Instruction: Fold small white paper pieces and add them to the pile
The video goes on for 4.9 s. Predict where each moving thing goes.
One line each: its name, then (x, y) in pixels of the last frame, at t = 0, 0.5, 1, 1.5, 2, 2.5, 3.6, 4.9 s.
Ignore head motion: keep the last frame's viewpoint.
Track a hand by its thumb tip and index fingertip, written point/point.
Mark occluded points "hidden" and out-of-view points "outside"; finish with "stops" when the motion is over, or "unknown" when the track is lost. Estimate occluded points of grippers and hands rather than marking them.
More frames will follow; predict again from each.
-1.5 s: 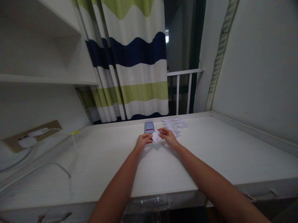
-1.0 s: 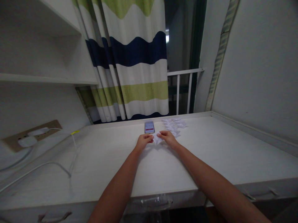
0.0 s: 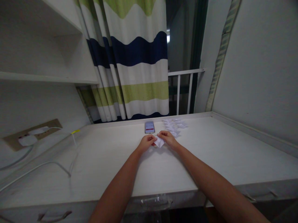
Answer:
folded white paper: (159, 142) (156, 137) (154, 136) (155, 135) (153, 134) (151, 133) (151, 134) (153, 137)
left hand: (158, 139)/(155, 142) (155, 135)/(152, 138) (153, 134)/(150, 137) (152, 133)/(153, 136) (157, 138)/(155, 135) (154, 137)/(152, 133) (154, 137)/(153, 134) (150, 137)/(152, 134)

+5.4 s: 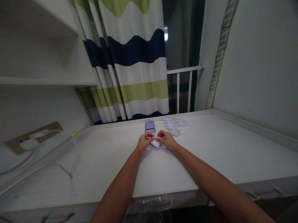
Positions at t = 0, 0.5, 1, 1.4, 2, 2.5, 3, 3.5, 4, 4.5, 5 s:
folded white paper: (156, 142) (156, 142) (156, 142) (156, 142) (156, 142) (154, 139) (155, 135) (155, 134) (155, 134) (155, 134) (157, 136)
left hand: (156, 138)/(153, 137) (156, 139)/(155, 137) (154, 139)/(156, 137) (154, 139)/(155, 136) (156, 138)/(154, 135) (154, 135)/(152, 136) (154, 136)/(152, 132) (153, 135)/(152, 129) (154, 135)/(152, 130) (154, 136)/(152, 130) (156, 138)/(154, 134)
right hand: (156, 139)/(158, 138) (158, 137)/(158, 137) (157, 137)/(157, 137) (157, 137)/(157, 137) (156, 137)/(156, 137) (156, 138)/(156, 136) (158, 136)/(159, 132) (159, 134)/(160, 131) (159, 134)/(160, 131) (159, 135)/(161, 132) (157, 138)/(158, 134)

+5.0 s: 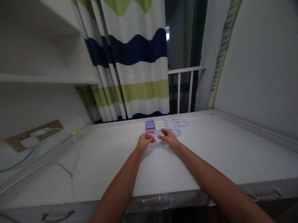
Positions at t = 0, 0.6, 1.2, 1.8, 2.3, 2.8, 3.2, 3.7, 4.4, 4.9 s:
right hand: (157, 137)/(158, 134) (158, 136)/(157, 136) (159, 136)/(155, 134) (157, 136)/(155, 131) (158, 134)/(158, 133) (158, 133)/(157, 134) (158, 132)/(158, 134) (156, 137)/(156, 138) (156, 137)/(157, 134) (158, 134)/(161, 127)

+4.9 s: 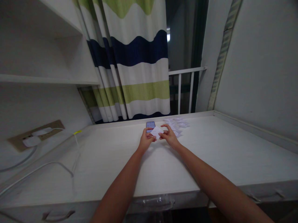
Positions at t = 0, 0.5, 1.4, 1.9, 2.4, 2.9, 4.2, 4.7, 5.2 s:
left hand: (157, 137)/(151, 130) (156, 138)/(156, 134) (155, 137)/(156, 133) (155, 136)/(155, 132) (156, 137)/(156, 134) (156, 137)/(157, 135) (155, 135)/(155, 134) (154, 134)/(155, 133) (153, 132)/(154, 133)
right hand: (159, 134)/(161, 128) (158, 136)/(157, 132) stops

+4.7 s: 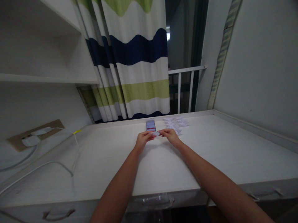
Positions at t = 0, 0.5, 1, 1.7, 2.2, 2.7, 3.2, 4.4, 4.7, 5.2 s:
left hand: (153, 133)/(154, 132) (153, 132)/(154, 132) (152, 132)/(155, 131) (159, 139)/(156, 135) (157, 138)/(154, 133) (154, 137)/(155, 133) (155, 135)/(154, 133) (159, 142)/(159, 143) stops

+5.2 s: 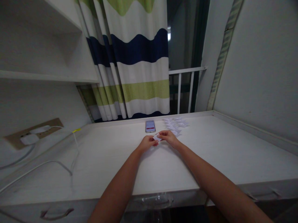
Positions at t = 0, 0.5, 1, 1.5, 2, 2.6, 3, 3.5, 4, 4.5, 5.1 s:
folded white paper: (157, 138) (157, 140) (157, 141) (156, 142) (153, 138) (149, 136) (144, 138) (147, 137) (155, 135) stops
left hand: (160, 142)/(158, 143) (159, 140)/(157, 140) (159, 139)/(155, 139) (156, 138)/(156, 140) (150, 131)/(149, 133) (141, 129)/(142, 130) (137, 129)/(138, 130) (143, 129)/(143, 130) (155, 135)/(154, 134) (155, 136)/(154, 135) (151, 132)/(152, 134)
right hand: (157, 136)/(157, 136) (157, 137)/(157, 137) (156, 138)/(156, 138) (156, 139)/(158, 139) (156, 138)/(158, 138) (154, 139)/(156, 139) (149, 143)/(149, 143) (148, 142)/(148, 139) (156, 137)/(155, 135) stops

